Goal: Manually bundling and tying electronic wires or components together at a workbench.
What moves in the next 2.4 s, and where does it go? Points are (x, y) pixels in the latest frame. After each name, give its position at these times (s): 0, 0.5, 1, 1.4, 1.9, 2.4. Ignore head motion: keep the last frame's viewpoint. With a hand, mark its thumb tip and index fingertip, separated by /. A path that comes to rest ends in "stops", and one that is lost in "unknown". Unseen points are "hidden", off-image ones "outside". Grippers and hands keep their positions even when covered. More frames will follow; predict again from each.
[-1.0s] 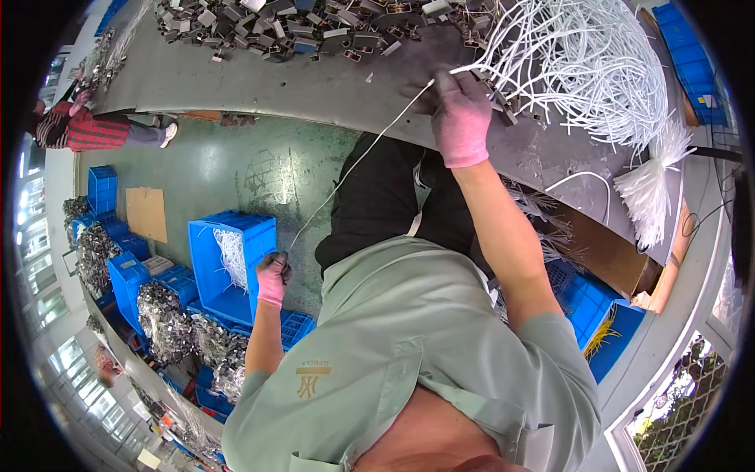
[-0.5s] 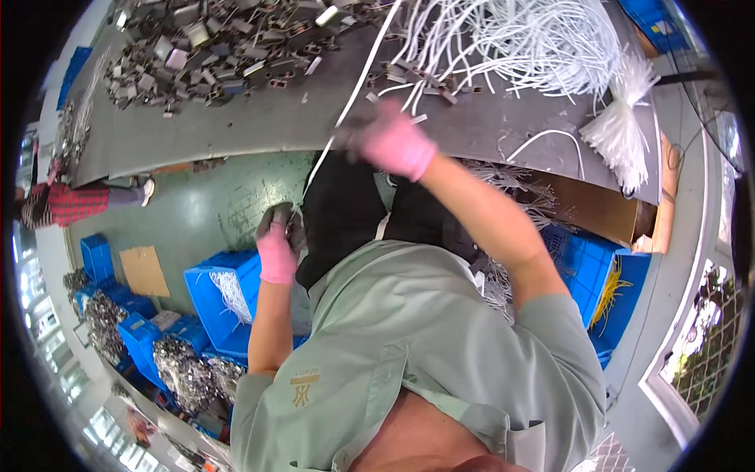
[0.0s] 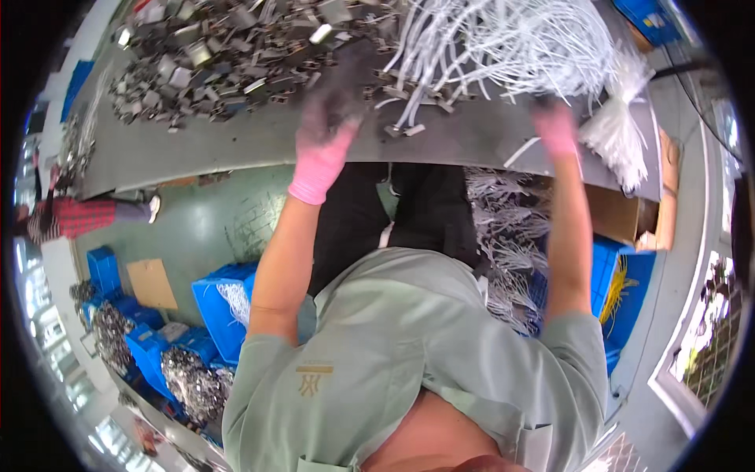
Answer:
white wire sleeve: hidden hidden (375, 72) (339, 70) (353, 73) (377, 66)
thin pale wire: hidden (316, 78) (300, 142) (293, 215) (289, 176) (293, 146)
left hand: (352, 114)/(337, 91) (302, 73)/(311, 65) (318, 186)/(324, 178) (288, 309)/(294, 319) (289, 282)/(294, 285) (304, 231)/(306, 213)
right hand: (533, 108)/(539, 100) (589, 130)/(580, 131) (355, 126)/(347, 125) (297, 122)/(290, 121) (320, 127)/(318, 128) (352, 82)/(349, 93)

